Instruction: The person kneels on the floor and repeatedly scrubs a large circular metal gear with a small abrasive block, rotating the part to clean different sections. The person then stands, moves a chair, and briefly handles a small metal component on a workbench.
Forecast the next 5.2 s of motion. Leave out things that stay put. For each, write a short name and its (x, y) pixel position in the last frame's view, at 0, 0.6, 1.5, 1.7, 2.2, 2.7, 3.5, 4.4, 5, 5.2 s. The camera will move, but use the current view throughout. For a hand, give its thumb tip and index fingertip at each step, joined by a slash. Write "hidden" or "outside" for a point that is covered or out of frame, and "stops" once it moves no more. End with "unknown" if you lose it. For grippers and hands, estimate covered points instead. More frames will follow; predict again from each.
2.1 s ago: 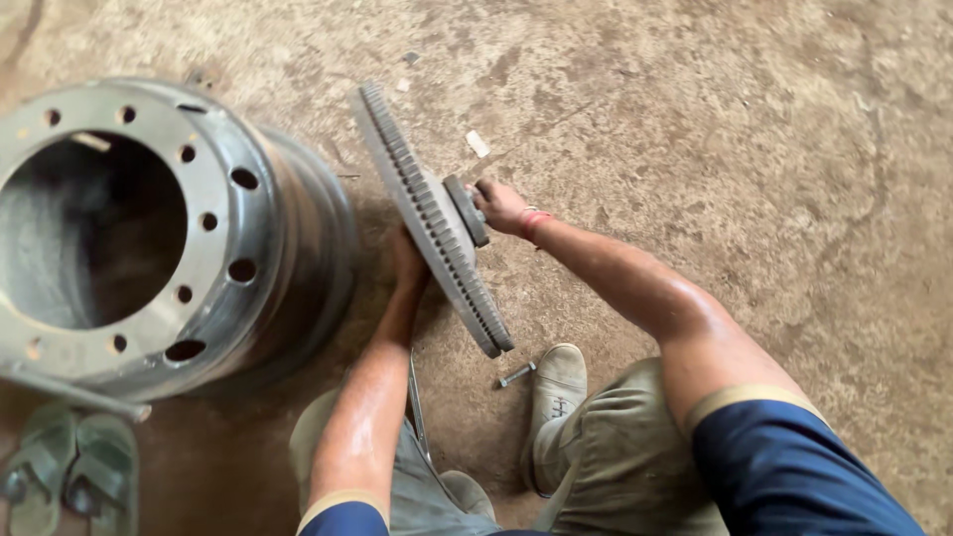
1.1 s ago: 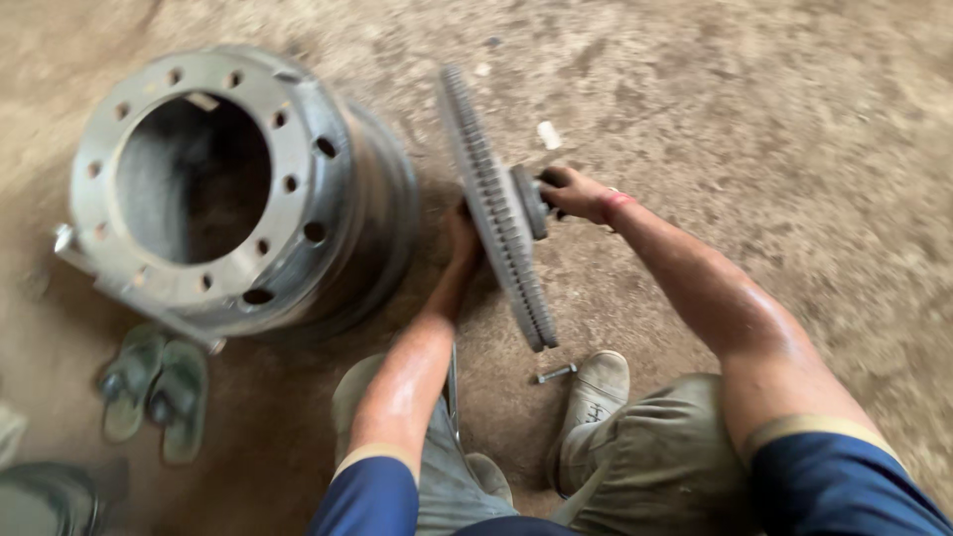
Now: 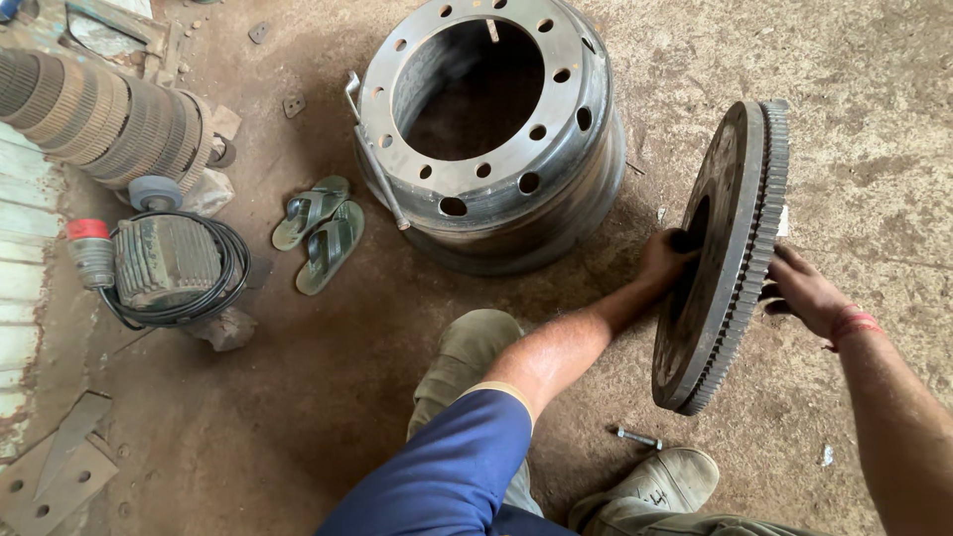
large toothed metal flywheel: (724, 256) (715, 261) (682, 248) (686, 254) (719, 258) (711, 264) (684, 245) stops
left hand: (701, 252)/(695, 242) (693, 253)/(696, 239) (680, 259)/(685, 247) (683, 259)/(687, 246) (703, 256)/(702, 236) unknown
right hand: (769, 259)/(764, 251) (764, 249)/(746, 259) (763, 240)/(749, 274) (758, 243)/(750, 270) (760, 252)/(740, 265) (754, 252)/(741, 262) (760, 244)/(744, 259) (756, 248)/(734, 265) (756, 243)/(738, 281) (756, 244)/(740, 285)

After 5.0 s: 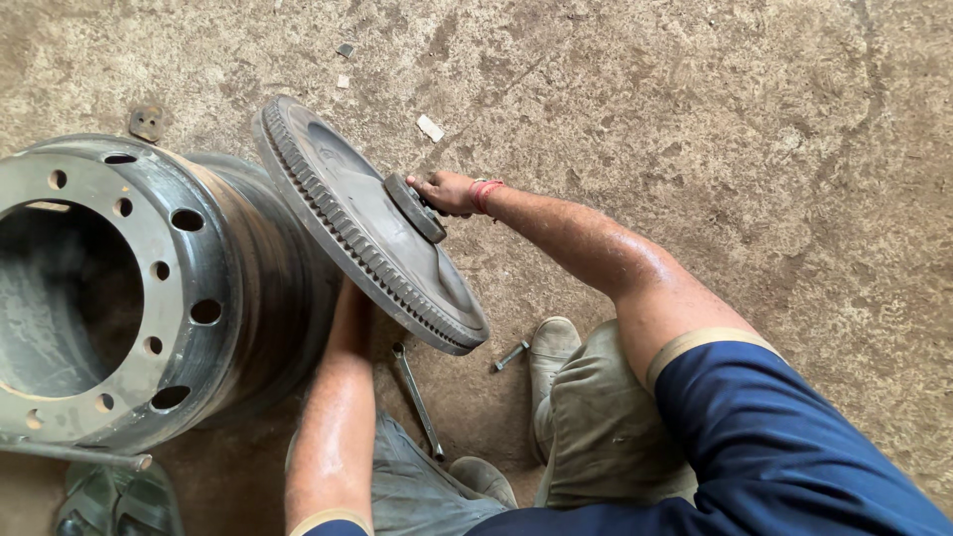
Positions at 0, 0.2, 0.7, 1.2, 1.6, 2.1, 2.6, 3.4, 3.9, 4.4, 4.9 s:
large toothed metal flywheel: (372, 223) (375, 223) (373, 226) (370, 224) (368, 222) (360, 227) (368, 226) (370, 230) (391, 228) (403, 203) (385, 230)
right hand: (406, 179)/(434, 208) (407, 180)/(436, 210) (408, 177)/(430, 209) (413, 182)/(418, 187) (408, 177)/(415, 185) (403, 176)/(411, 186) (413, 185)/(418, 187) (412, 182)/(420, 189) (424, 188)/(414, 179) (429, 179)/(431, 190) (413, 185)/(415, 190)

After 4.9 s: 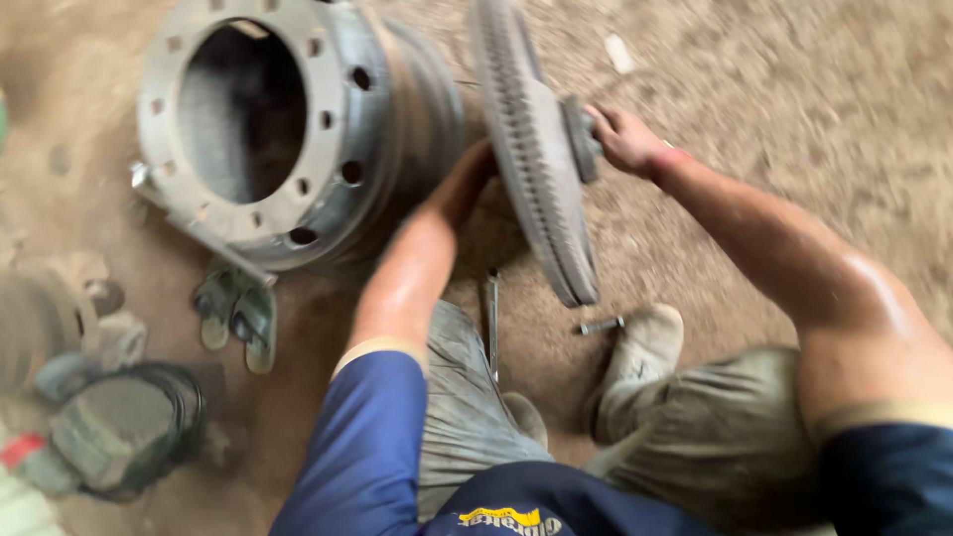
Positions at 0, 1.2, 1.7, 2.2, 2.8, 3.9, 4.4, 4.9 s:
large toothed metal flywheel: (533, 149) (530, 143) (536, 132) (536, 130) (535, 131) (529, 145) (552, 232) (556, 232)
left hand: (533, 147)/(529, 145) (540, 160)/(537, 159) (528, 169)/(525, 169) (526, 172)/(522, 173) (526, 172)/(523, 173) (532, 175)/(529, 177) (515, 215)/(514, 216) (514, 216)/(513, 217)
right hand: (587, 109)/(583, 115) (589, 108)/(587, 110) (584, 105)/(589, 127) (586, 101)/(597, 137) (582, 106)/(583, 125) (584, 101)/(597, 122) unknown

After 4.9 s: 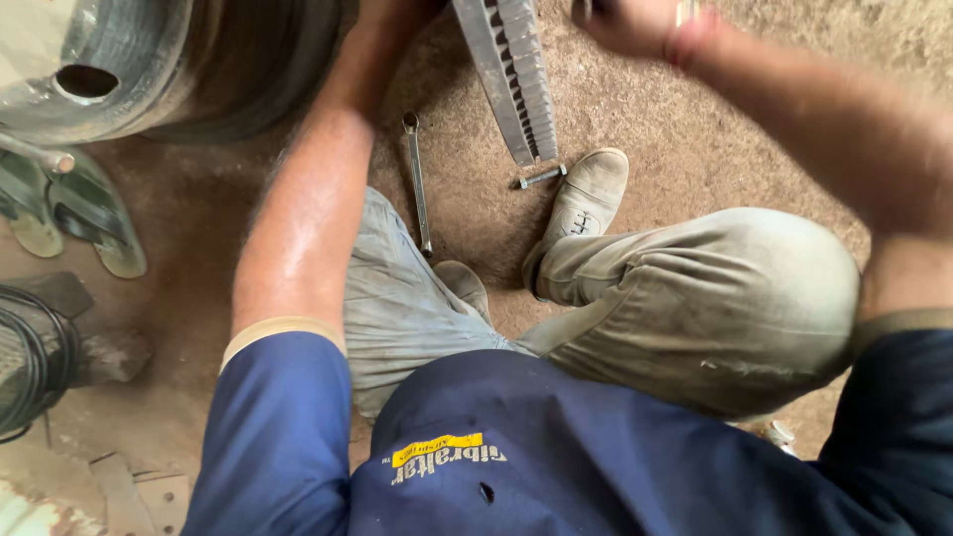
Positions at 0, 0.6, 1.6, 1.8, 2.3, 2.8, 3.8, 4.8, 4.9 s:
large toothed metal flywheel: (503, 63) outside outside outside outside outside outside outside outside
steel hex bolt: (541, 177) (536, 163) (588, 218) (642, 167) outside outside outside hidden hidden
left hand: (430, 39)/(429, 41) (490, 186)/(479, 168) (576, 198)/(555, 203) (563, 194)/(552, 195) (402, 63)/(417, 40) outside outside outside outside

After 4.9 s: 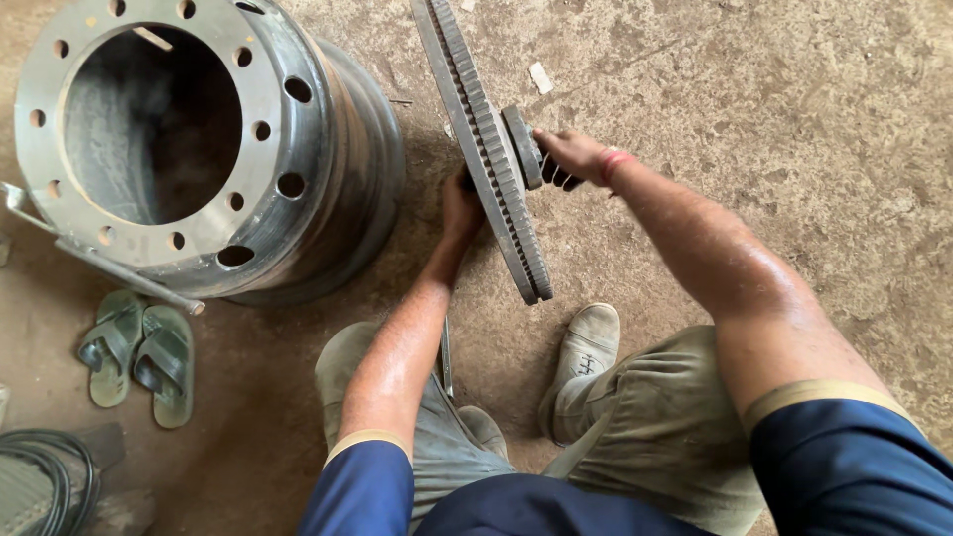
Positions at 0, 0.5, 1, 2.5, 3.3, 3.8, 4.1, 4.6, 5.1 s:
large toothed metal flywheel: (482, 146) (492, 145) (501, 154) (508, 157) (503, 148) (506, 135) (515, 126) (519, 125) (517, 119)
left hand: (491, 177)/(491, 163) (497, 175)/(491, 158) (494, 176)/(490, 158) (481, 165)/(490, 164) (499, 174)/(492, 160) (507, 169)/(501, 150) (515, 165)/(507, 145) stops
right hand: (537, 135)/(535, 156) (536, 149)/(535, 159) (537, 143)/(531, 161) (534, 142)/(537, 167) (534, 139)/(541, 173) (548, 149)/(543, 161) (563, 155)/(551, 155) (565, 156)/(551, 149) (564, 153)/(552, 143)

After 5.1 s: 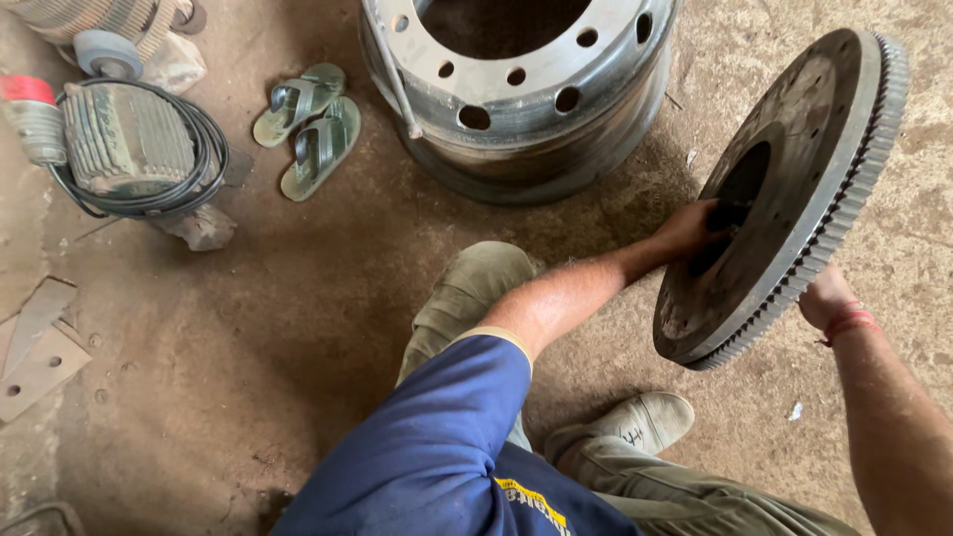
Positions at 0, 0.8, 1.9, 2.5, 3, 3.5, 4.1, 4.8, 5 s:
large toothed metal flywheel: (780, 201) (774, 202) (771, 204) (735, 221) (726, 206) (720, 205) (734, 234) (727, 224) (723, 201)
left hand: (732, 234)/(736, 211) (739, 233)/(743, 214) (736, 234)/(739, 212) (722, 231)/(730, 222) (715, 209)/(724, 216) (701, 210)/(709, 213) (727, 218)/(729, 211) (723, 225)/(725, 220) (711, 227)/(715, 224)
right hand: (782, 260)/(777, 243) (802, 281)/(798, 277) (782, 277)/(776, 269) (802, 237)/(777, 245) (794, 231)/(767, 248) (794, 230)/(762, 246) (785, 238)/(764, 255) (790, 239)/(763, 250) (796, 234)/(765, 252)

